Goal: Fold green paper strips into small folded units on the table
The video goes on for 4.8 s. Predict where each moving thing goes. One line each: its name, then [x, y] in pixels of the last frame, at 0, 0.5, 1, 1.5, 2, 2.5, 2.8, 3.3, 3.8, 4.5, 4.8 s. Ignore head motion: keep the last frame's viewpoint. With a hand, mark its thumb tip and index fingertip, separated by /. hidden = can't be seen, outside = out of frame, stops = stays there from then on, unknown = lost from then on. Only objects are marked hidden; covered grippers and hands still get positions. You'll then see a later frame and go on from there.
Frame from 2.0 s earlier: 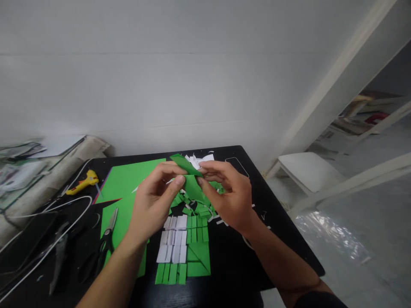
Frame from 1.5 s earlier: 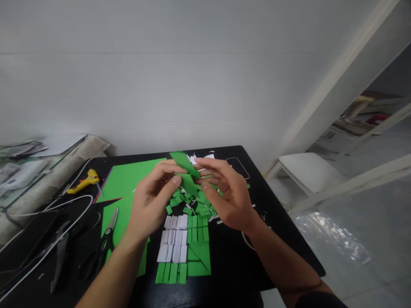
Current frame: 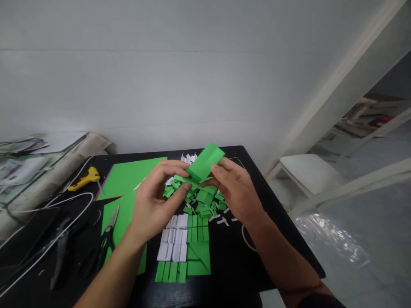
folded green paper strip: [202, 168] [190, 164] [197, 164] [196, 164] [196, 169] [197, 172] [195, 170] [196, 173] [198, 172] [195, 170] [196, 174]
left hand: [189, 184]/[189, 177] [188, 182]/[188, 179] [191, 182]/[187, 168] [189, 181]/[189, 170] [190, 182]/[189, 168] [187, 176]/[185, 169] [188, 177]/[182, 168] [187, 179]/[182, 169] [191, 184]/[188, 170] [196, 191]/[195, 177] [191, 184]/[193, 178]
right hand: [210, 165]/[201, 166] [192, 192]/[202, 175] [198, 179]/[197, 172] [199, 179]/[199, 174] [211, 170]/[200, 168] [205, 178]/[203, 171] [204, 179]/[207, 168] [202, 182]/[209, 170] [206, 180]/[199, 174] [202, 185]/[198, 174] [201, 182]/[198, 169]

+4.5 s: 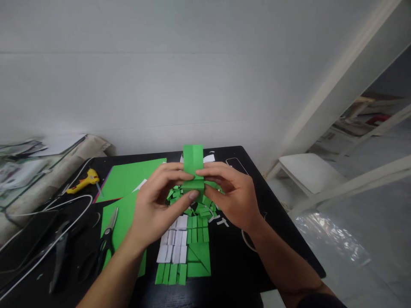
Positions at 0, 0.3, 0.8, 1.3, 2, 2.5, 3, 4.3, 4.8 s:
left hand: [195, 191]/[194, 178] [190, 185]/[191, 179] [190, 182]/[180, 167] [188, 182]/[185, 173] [182, 170]/[182, 181] [182, 170]/[183, 180] [186, 176]/[181, 171] [190, 178]/[192, 174] [190, 180]/[192, 174]
right hand: [200, 185]/[196, 175] [200, 183]/[197, 170] [201, 184]/[194, 169] [202, 181]/[197, 172] [204, 178]/[198, 176] [204, 178]/[196, 186] [201, 179]/[203, 172] [191, 183]/[197, 173] [192, 184]/[198, 173]

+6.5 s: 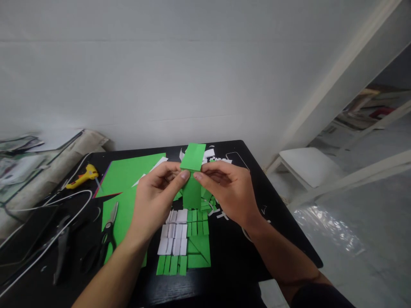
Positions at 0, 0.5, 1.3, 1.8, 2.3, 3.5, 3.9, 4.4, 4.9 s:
folded green paper strip: [192, 173] [193, 174] [191, 174] [194, 174] [194, 173] [186, 178] [192, 174] [189, 168] [194, 166]
left hand: [190, 172]/[189, 171] [190, 174]/[189, 172] [189, 173]/[189, 173] [188, 173]/[187, 174] [187, 172]/[188, 174] [185, 165]/[185, 170] [189, 167]/[187, 169] [174, 162]/[177, 154] [189, 171]/[181, 160]
right hand: [191, 180]/[196, 172] [192, 177]/[196, 172] [190, 180]/[193, 171] [192, 177]/[194, 174] [191, 177]/[195, 173] [200, 175]/[201, 156] [195, 175]/[196, 170] stops

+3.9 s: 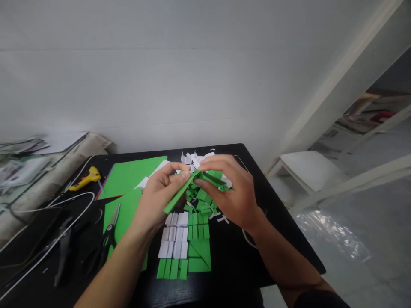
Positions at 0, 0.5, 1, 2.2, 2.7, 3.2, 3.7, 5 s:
folded green paper strip: [194, 177] [191, 171] [195, 169] [195, 189] [200, 180] [194, 171] [186, 174] [189, 186]
left hand: [191, 170]/[188, 172] [176, 165]/[179, 157] [190, 174]/[183, 163] [190, 175]/[191, 175] [187, 175]/[192, 169] [189, 177]/[197, 174] [188, 179]/[172, 157] [190, 181]/[188, 180]
right hand: [197, 178]/[198, 173] [196, 178]/[200, 173] [197, 177]/[199, 170] [196, 175]/[200, 172] [198, 171]/[207, 157] [198, 168]/[194, 166] [196, 178]/[192, 166] [198, 178]/[195, 173]

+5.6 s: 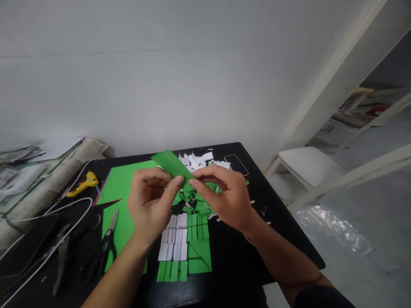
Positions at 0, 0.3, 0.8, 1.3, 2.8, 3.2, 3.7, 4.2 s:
folded green paper strip: [180, 170] [182, 168] [193, 170] [179, 182] [190, 193] [191, 193] [192, 176] [190, 191]
left hand: [183, 177]/[166, 177] [186, 181]/[178, 171] [184, 181]/[183, 175] [181, 183]/[171, 181] [180, 178]/[175, 171] [184, 177]/[177, 168] [188, 182]/[187, 179] [182, 185]/[192, 181]
right hand: [190, 181]/[190, 180] [191, 180]/[192, 183] [195, 183]/[190, 186] [191, 184]/[188, 173] [195, 176]/[194, 177] [192, 179]/[193, 175] [200, 173]/[198, 164] [198, 174]/[193, 173]

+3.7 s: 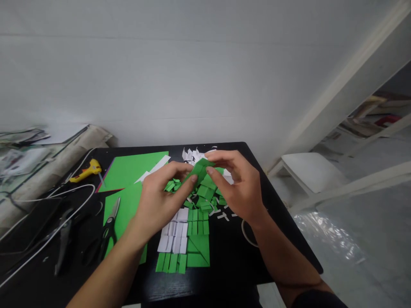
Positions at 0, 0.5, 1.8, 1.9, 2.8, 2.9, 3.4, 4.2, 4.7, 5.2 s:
folded green paper strip: [200, 171] [199, 186] [196, 165] [196, 164] [199, 172] [199, 170] [197, 164] [194, 163] [199, 167] [198, 173]
left hand: [195, 177]/[195, 174] [190, 179]/[201, 176] [194, 178]/[194, 170] [196, 182]/[196, 165] [193, 174]/[192, 169] [191, 172]/[192, 170] [196, 175]/[193, 156] [187, 171]/[189, 170] [196, 179]/[199, 167] [194, 174]/[196, 171]
right hand: [210, 169]/[209, 159] [207, 169]/[203, 168] [198, 179]/[197, 170] [199, 178]/[197, 169] [203, 167]/[204, 158] [206, 163]/[204, 162] [204, 167]/[204, 161] [200, 177]/[198, 174] [201, 176]/[199, 167] [200, 175]/[198, 171]

